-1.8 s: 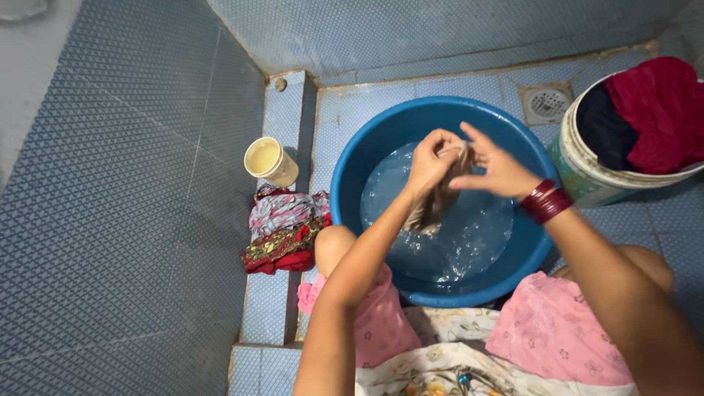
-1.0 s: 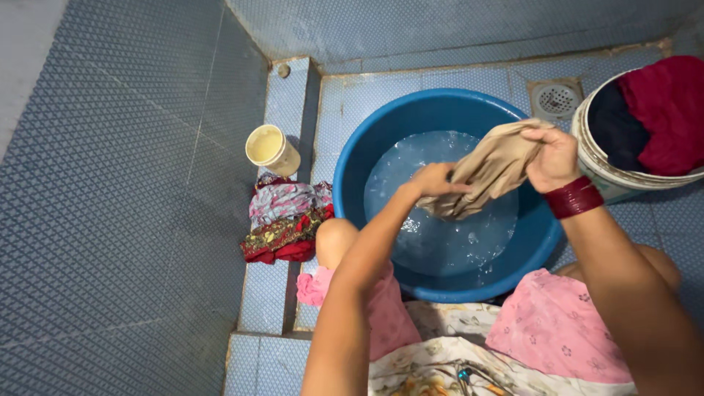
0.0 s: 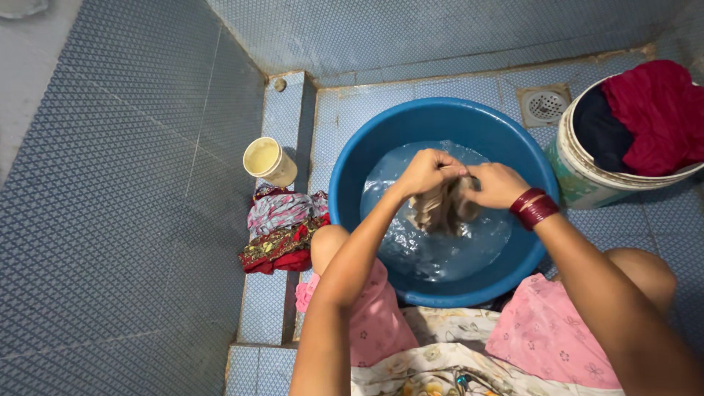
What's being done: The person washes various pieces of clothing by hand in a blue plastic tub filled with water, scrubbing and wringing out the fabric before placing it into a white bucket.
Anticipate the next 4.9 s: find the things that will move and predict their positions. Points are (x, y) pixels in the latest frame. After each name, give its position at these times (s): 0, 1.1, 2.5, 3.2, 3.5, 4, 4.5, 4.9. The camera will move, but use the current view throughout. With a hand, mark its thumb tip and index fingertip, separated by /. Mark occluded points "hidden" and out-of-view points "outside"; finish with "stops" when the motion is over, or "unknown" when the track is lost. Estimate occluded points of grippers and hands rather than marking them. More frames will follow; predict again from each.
beige cloth: (444, 205) (439, 183) (427, 211) (423, 201) (422, 197) (402, 199) (423, 202) (423, 219)
left hand: (463, 169)/(464, 166) (412, 147)/(417, 136) (447, 216)/(444, 200) (431, 207)/(431, 192) (416, 191)/(408, 190) (378, 155)/(373, 153) (441, 210)/(441, 203) (463, 232)/(453, 223)
right hand: (469, 185)/(466, 169) (477, 159)/(475, 150) (527, 125)/(524, 118) (511, 149)/(515, 138) (491, 176)/(493, 157) (487, 188)/(490, 172) (482, 183)/(480, 173) (475, 189)/(475, 177)

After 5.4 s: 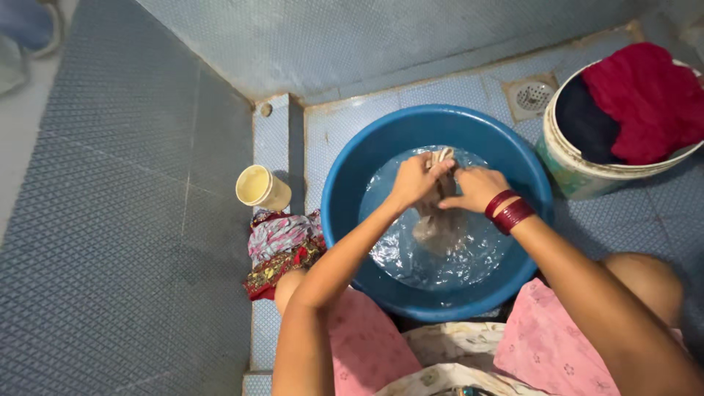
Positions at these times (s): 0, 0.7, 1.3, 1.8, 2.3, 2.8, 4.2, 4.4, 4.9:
beige cloth: (440, 209) (425, 204) (432, 206) (430, 213) (440, 213) (447, 210) (422, 202) (415, 185) (418, 174)
left hand: (452, 166)/(438, 166) (396, 185)/(387, 186) (435, 190)/(424, 153) (402, 184)/(399, 183) (432, 229)/(422, 216) (437, 240)/(435, 221) (403, 151)/(397, 154) (405, 120)/(395, 119) (370, 121)/(362, 122)
right hand: (448, 202)/(455, 175) (464, 154)/(458, 144) (451, 166)/(447, 156) (494, 159)/(491, 150) (484, 150)/(479, 142) (489, 177)/(476, 163) (477, 197)/(471, 175) (461, 209)/(459, 168) (461, 194)/(464, 181)

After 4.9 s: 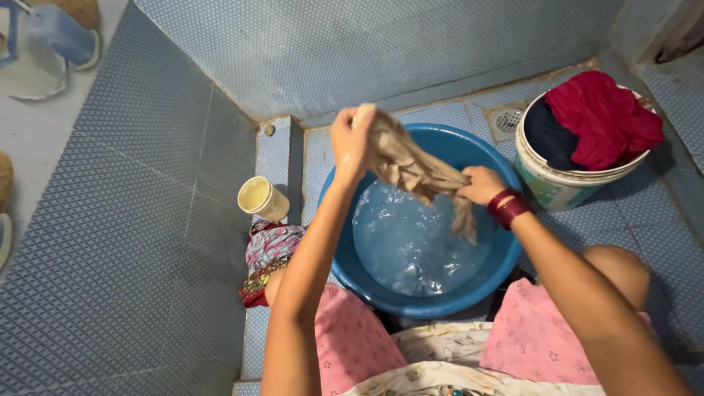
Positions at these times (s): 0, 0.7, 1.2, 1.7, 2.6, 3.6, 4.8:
beige cloth: (416, 167) (460, 221) (460, 242) (453, 240) (452, 252) (447, 241) (428, 192)
left hand: (373, 113)/(367, 116) (446, 224)/(442, 184) (436, 232)/(433, 215) (433, 235)/(430, 220) (450, 242)/(454, 227) (437, 231)/(440, 224) (417, 168)/(426, 148)
right hand: (456, 192)/(460, 181) (453, 211)/(447, 198) (472, 203)/(463, 178) (478, 206)/(469, 183) (478, 202)/(471, 181) (469, 194)/(460, 182) (423, 210)/(432, 181)

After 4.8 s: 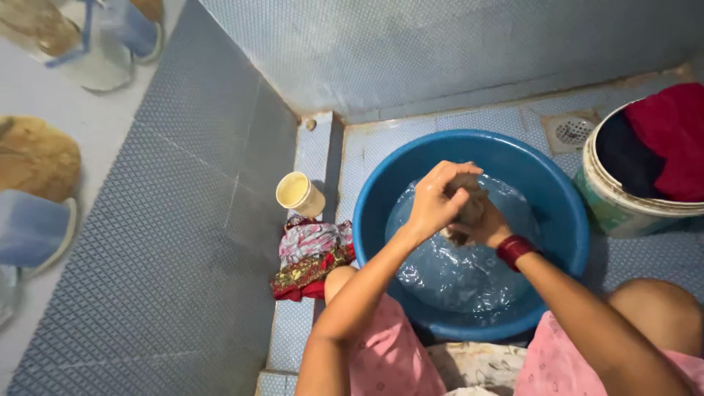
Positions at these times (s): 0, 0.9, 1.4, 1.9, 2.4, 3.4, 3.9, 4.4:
beige cloth: (466, 209) (455, 183) (456, 171) (463, 180) (461, 191) (463, 196) (453, 189) (497, 146)
left hand: (461, 189)/(474, 168) (463, 203)/(444, 141) (456, 172)/(441, 131) (454, 146)/(441, 127) (421, 169)/(456, 110) (470, 167)/(464, 159) (463, 154)/(454, 148) (438, 154)/(465, 164)
right hand: (456, 223)/(466, 191) (457, 189)/(459, 129) (480, 154)/(466, 136) (451, 188)/(446, 175) (469, 194)/(442, 205) (442, 201)/(445, 194) (438, 190)/(463, 174) (475, 155)/(471, 146)

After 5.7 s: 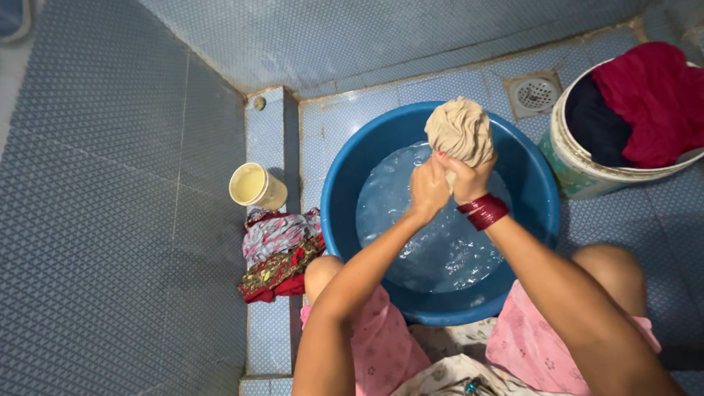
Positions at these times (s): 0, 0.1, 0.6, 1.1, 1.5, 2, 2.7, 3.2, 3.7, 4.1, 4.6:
beige cloth: (458, 137) (459, 134) (468, 136) (599, 103) (565, 135) (557, 132) (611, 133) stops
grey and pink floral cloth: (276, 235) (276, 235) (276, 235) (276, 235) (276, 235) (276, 235) (276, 235) (276, 235) (276, 235) (279, 246) (291, 234)
left hand: (438, 154)/(444, 164) (439, 155)/(445, 167) (437, 163)/(428, 152) (441, 189)/(431, 174) (440, 205)/(432, 187) (437, 217)/(430, 197) (446, 211)/(444, 189) (388, 210)/(385, 195) (288, 256)/(278, 254) (283, 244)/(275, 237) (283, 230)/(278, 220)
right hand: (445, 150)/(452, 132) (445, 149)/(453, 129) (455, 155)/(486, 120) (571, 130)/(630, 90) (568, 157)/(576, 129) (562, 154)/(571, 145) (531, 140)/(539, 129) (449, 207)/(443, 184) (426, 266)/(413, 242) (431, 255)/(419, 233) (465, 233)/(459, 214)

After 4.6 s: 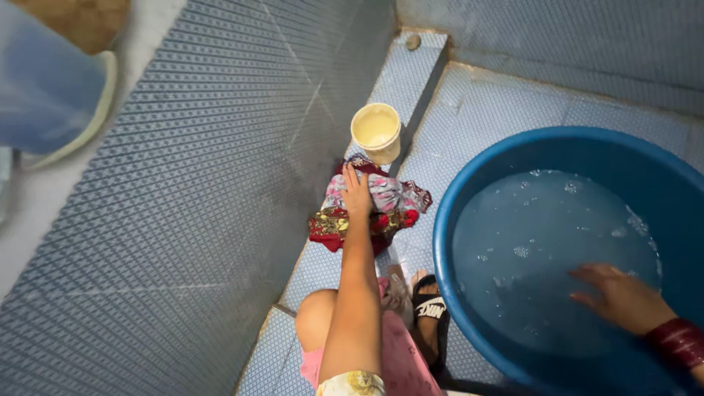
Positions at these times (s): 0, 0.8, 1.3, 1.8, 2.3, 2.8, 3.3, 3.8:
grey and pink floral cloth: (374, 192) (385, 200) (474, 167) (588, 256) (604, 240) (577, 278) (572, 290) (572, 290)
maroon cloth: (365, 168) (397, 225) (490, 218) (577, 307) (583, 307) (565, 255) (541, 234) (541, 234)
left hand: (364, 184)/(364, 171) (380, 184)/(380, 178) (481, 161)/(488, 154) (578, 250)/(598, 233) (590, 235)/(609, 217) (549, 230)/(547, 220) (467, 208)/(471, 193) (457, 194)/(459, 174)
right hand: (573, 298)/(573, 273) (580, 319)/(576, 288) (603, 327)/(607, 289) (598, 312)/(648, 254) (624, 279)/(628, 270) (656, 286)/(676, 272) (669, 288)/(692, 270) (664, 291)/(685, 272)

